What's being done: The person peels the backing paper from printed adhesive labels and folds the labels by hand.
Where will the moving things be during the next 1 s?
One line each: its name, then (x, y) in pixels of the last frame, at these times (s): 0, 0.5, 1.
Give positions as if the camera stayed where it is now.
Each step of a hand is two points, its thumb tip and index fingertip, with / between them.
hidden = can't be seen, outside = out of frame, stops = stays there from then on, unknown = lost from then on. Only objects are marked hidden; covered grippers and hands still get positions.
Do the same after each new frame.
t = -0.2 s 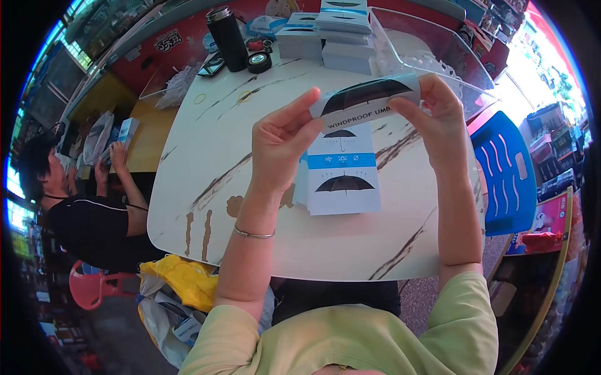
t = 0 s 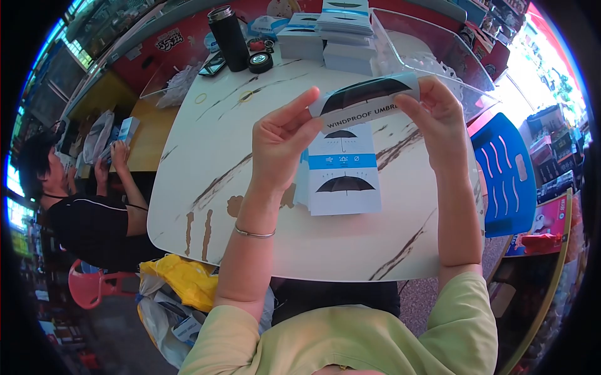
printed umbrella label: (366, 99) (382, 101) (372, 99)
left hand: (320, 124)/(313, 89) (339, 132)/(335, 98) (330, 124)/(323, 92)
right hand: (398, 99)/(400, 95) (369, 110)/(408, 79) (404, 92)/(404, 80)

